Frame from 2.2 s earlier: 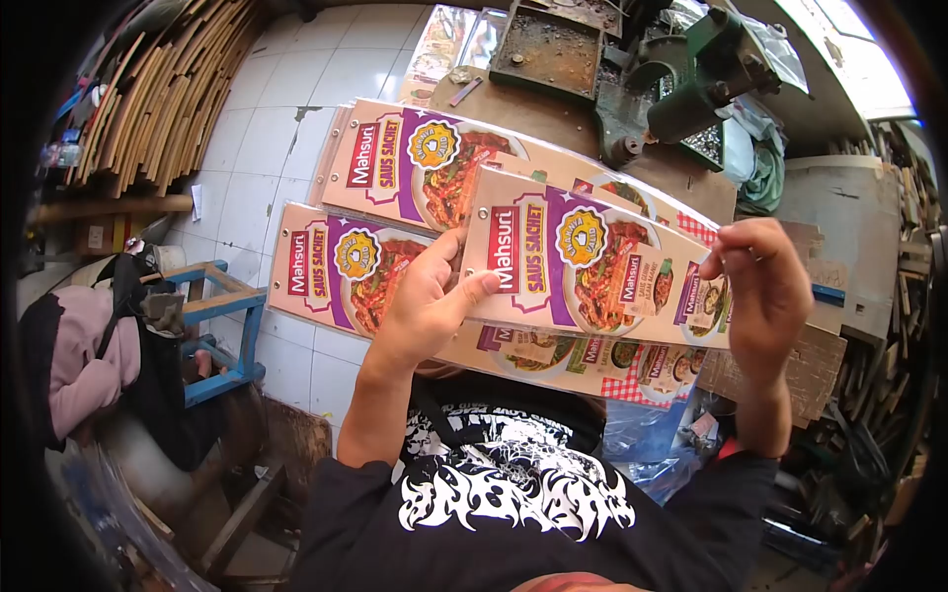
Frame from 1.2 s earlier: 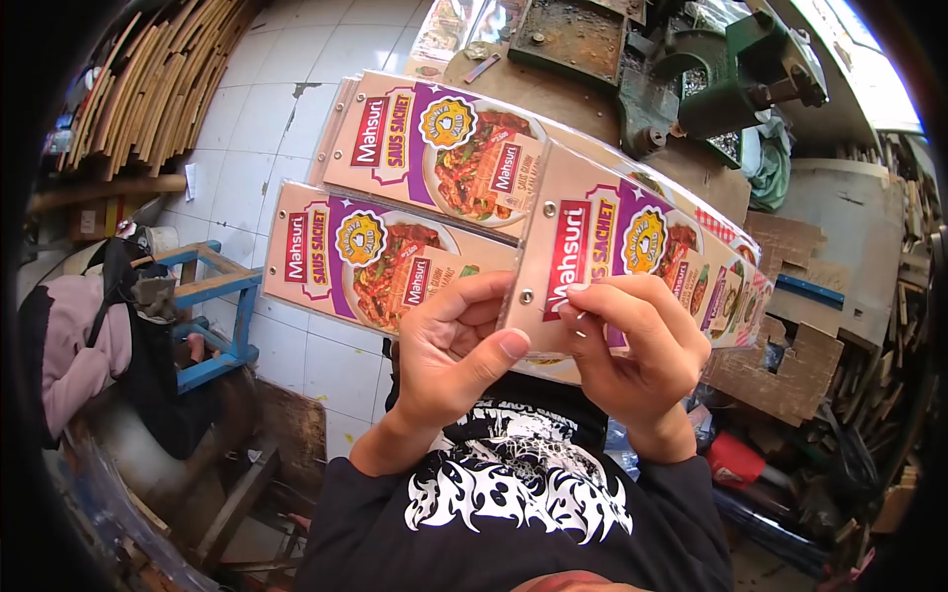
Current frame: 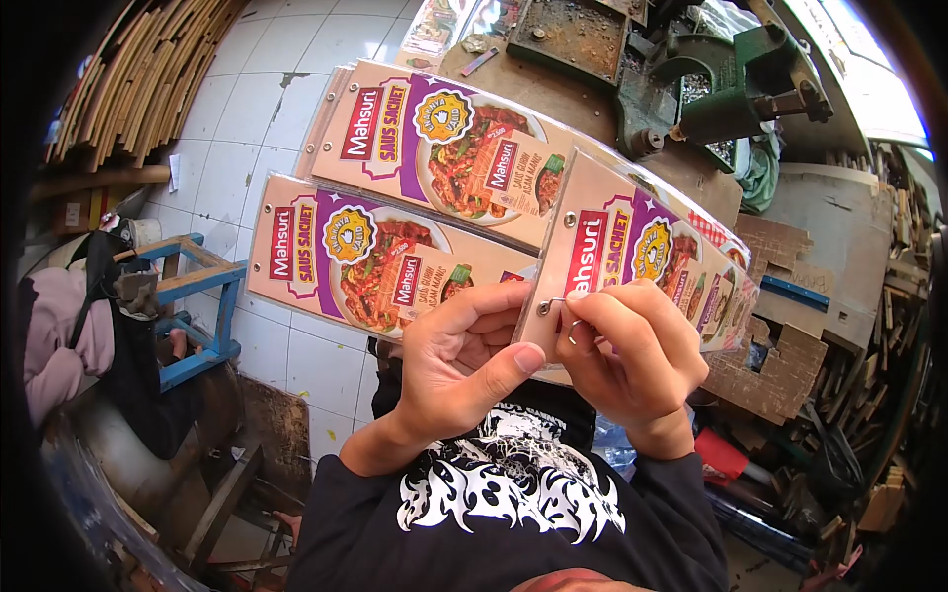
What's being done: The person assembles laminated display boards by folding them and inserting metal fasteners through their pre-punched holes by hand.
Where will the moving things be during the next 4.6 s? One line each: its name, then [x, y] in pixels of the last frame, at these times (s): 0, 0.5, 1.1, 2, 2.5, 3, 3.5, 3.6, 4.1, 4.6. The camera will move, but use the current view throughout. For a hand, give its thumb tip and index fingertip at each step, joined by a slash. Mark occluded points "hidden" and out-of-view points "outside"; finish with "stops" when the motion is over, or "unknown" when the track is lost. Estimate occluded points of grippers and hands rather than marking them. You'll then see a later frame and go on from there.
laminated Mahsuri display board: [652, 262] [653, 262] [654, 261] [639, 281] [652, 282] [650, 275] [656, 292] stops
right hand: [573, 313]/[586, 296] [574, 311]/[586, 299] [574, 311]/[581, 292] [635, 196]/[643, 193] [656, 186]/[659, 182] [648, 176]/[652, 174] [644, 182]/[653, 179] [647, 183]/[657, 180] [647, 190]/[656, 189] [656, 190]/[669, 186]

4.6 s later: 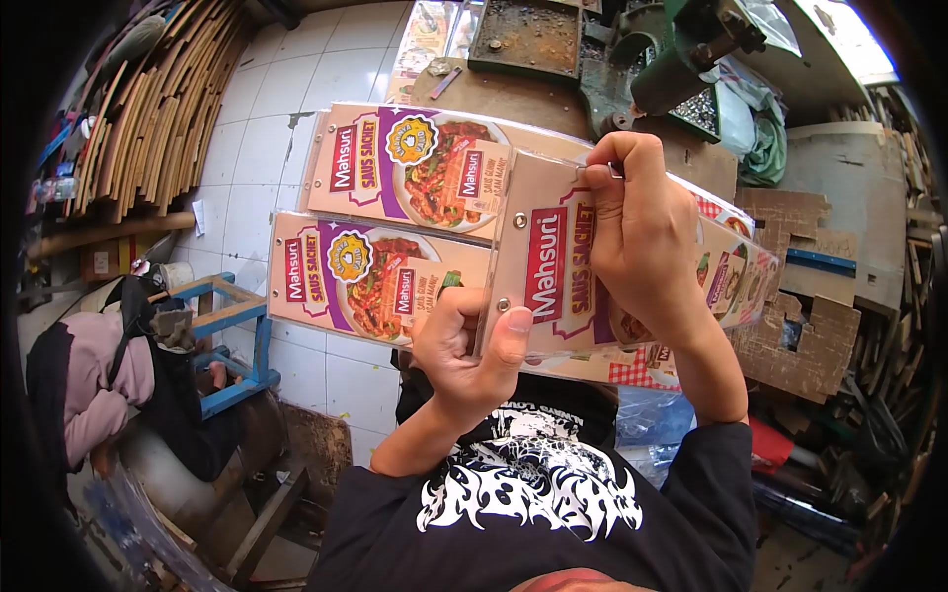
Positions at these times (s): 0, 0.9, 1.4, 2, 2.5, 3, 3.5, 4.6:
laminated Mahsuri display board: [607, 269] [607, 268] [604, 253] [601, 230] [600, 230] [599, 230] [600, 231] [612, 237]
left hand: [518, 315]/[499, 307] [490, 295]/[502, 283] [501, 326]/[504, 270] [498, 315]/[500, 261] unknown
right hand: [591, 168]/[602, 161] [590, 165]/[599, 157] [610, 158]/[619, 146] [548, 263]/[529, 247] [537, 269]/[521, 253] [534, 281]/[528, 259] [533, 286]/[518, 260] [532, 285]/[529, 267]

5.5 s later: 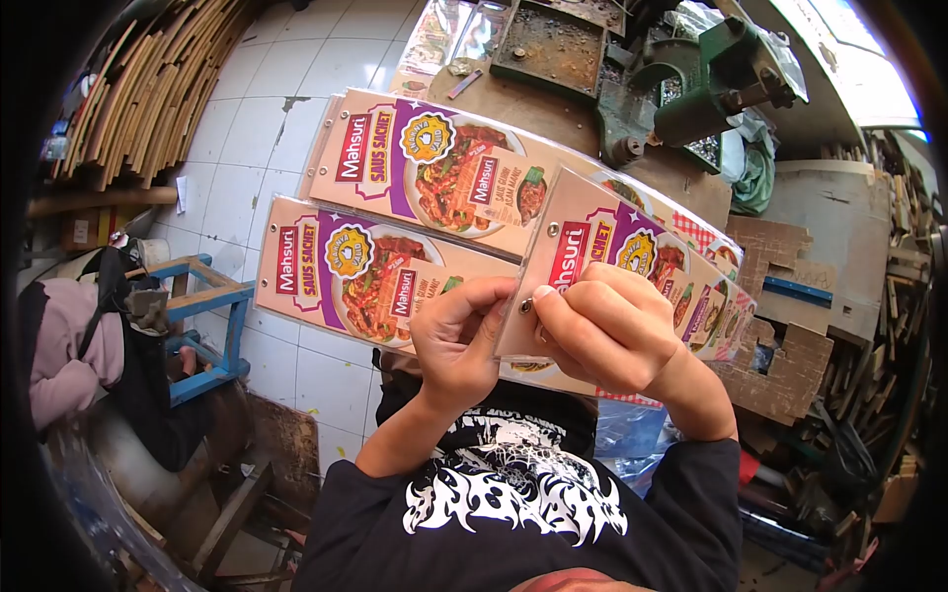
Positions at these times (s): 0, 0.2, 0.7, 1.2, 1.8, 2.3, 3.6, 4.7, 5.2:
laminated Mahsuri display board: [634, 266] [635, 267] [634, 263] [634, 263] [631, 262] [616, 278] [496, 331] [412, 292] [412, 292]
laminated Mahsuri display board: [490, 181] [490, 181] [490, 181] [490, 181] [490, 181] [490, 181] [490, 181] [556, 205] [568, 253]
left hand: [505, 303]/[513, 283] [506, 303]/[513, 284] [507, 290]/[519, 285] [504, 290]/[514, 285] [487, 278]/[498, 293] [467, 284]/[488, 292] [267, 301]/[277, 285] [329, 145]/[318, 136] [357, 188]/[377, 158]
right hand: [556, 325]/[550, 296] [558, 326]/[549, 295] [556, 298]/[552, 290] [563, 304]/[564, 291] [569, 286]/[569, 275] [622, 197]/[629, 192] [763, 322]/[761, 316] [743, 302]/[740, 299] [758, 317]/[756, 313]

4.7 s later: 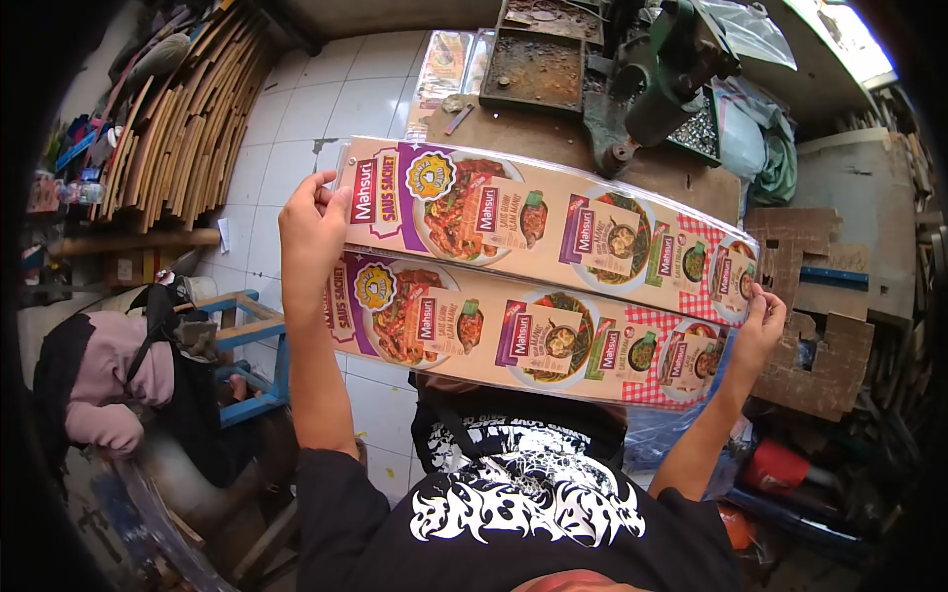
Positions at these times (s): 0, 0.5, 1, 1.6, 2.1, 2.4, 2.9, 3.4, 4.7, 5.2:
laminated Mahsuri display board: [548, 222] [561, 265] [583, 314] [578, 314] [581, 317] [583, 317] [596, 328] [594, 324] [583, 322] [597, 305]
small bent metal wire pin: hidden hidden hidden [500, 287] [501, 292] [500, 295] [501, 311] [499, 305] hidden hidden
left hand: [342, 191]/[333, 183] [359, 229]/[377, 201] [477, 317]/[477, 260] [493, 342]/[492, 261] [493, 346]/[490, 262] [493, 347]/[490, 264] [500, 357]/[493, 286] [493, 350]/[491, 281] [485, 343]/[480, 276] [486, 343]/[494, 303]
right hand: [762, 295]/[758, 292] [783, 309]/[781, 305] [573, 291]/[572, 277] [524, 294]/[509, 277] [526, 302]/[512, 283] [525, 309]/[511, 284] [547, 345]/[514, 304] [526, 313]/[509, 297] [563, 241]/[567, 235] [566, 234]/[572, 224]

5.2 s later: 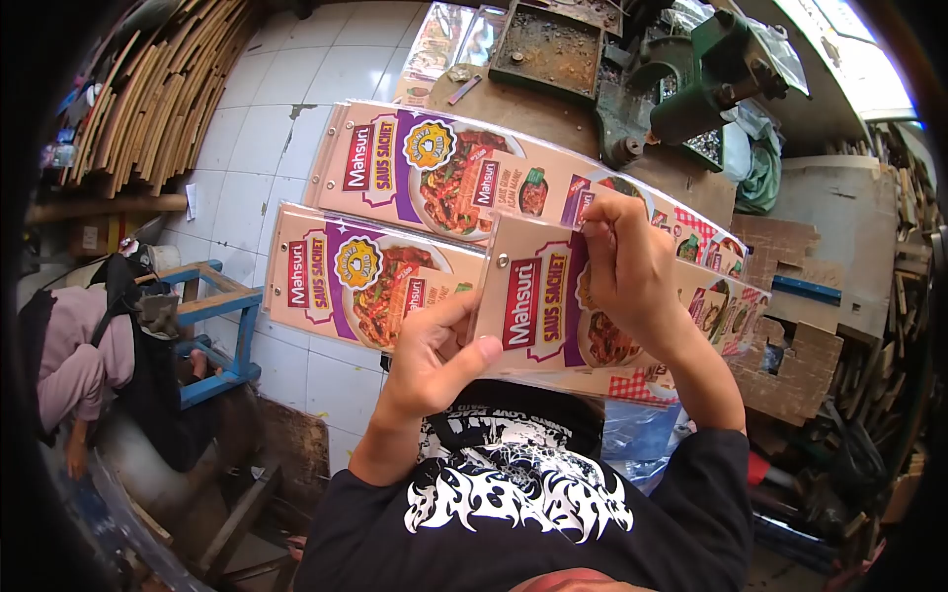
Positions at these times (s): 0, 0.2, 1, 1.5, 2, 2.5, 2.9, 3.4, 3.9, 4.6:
laminated Mahsuri display board: [604, 299] [601, 286] [620, 262] [625, 263] [620, 266] [604, 263] [580, 311] [478, 318] stops
left hand: [491, 334]/[500, 289] [498, 351]/[503, 288] [499, 341]/[490, 269] [500, 345]/[482, 277] [491, 335]/[491, 277] [445, 351]/[448, 352] [432, 344]/[420, 283] [268, 299]/[279, 291] [269, 226]/[250, 205] [348, 151]/[342, 148]
right hand: [586, 222]/[595, 213] [600, 204]/[606, 195] [519, 303]/[514, 291] [525, 331]/[513, 296] [539, 262]/[542, 256] [600, 184]/[610, 180] [556, 244]/[561, 228] [678, 260]/[679, 257] [740, 293]/[738, 294] [749, 294]/[746, 290]

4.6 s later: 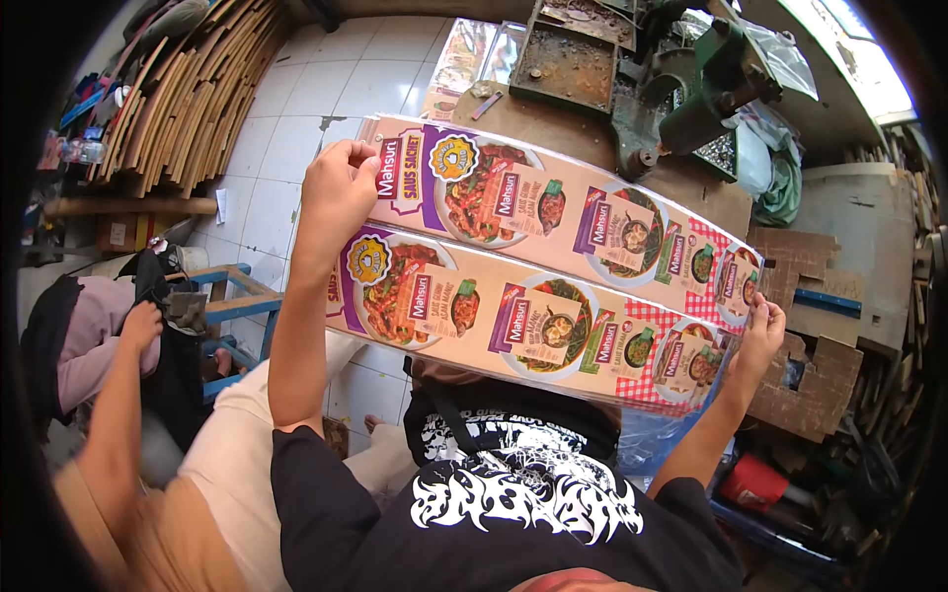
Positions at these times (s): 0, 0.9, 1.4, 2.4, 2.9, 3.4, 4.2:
laminated Mahsuri display board: [560, 210] [571, 211] [615, 229] [608, 300] [605, 296] [608, 298] [604, 273]
left hand: [377, 162]/[371, 159] [375, 141]/[374, 135] [399, 164]/[398, 125] [522, 311]/[530, 256] [523, 317]/[528, 259] [518, 330]/[513, 258] [494, 274]/[506, 265]
right hand: [764, 304]/[761, 300] [770, 307]/[768, 304] [817, 326]/[815, 319] [550, 282]/[551, 266] [548, 293]/[546, 266] [549, 313]/[537, 278] [544, 300]/[544, 290]

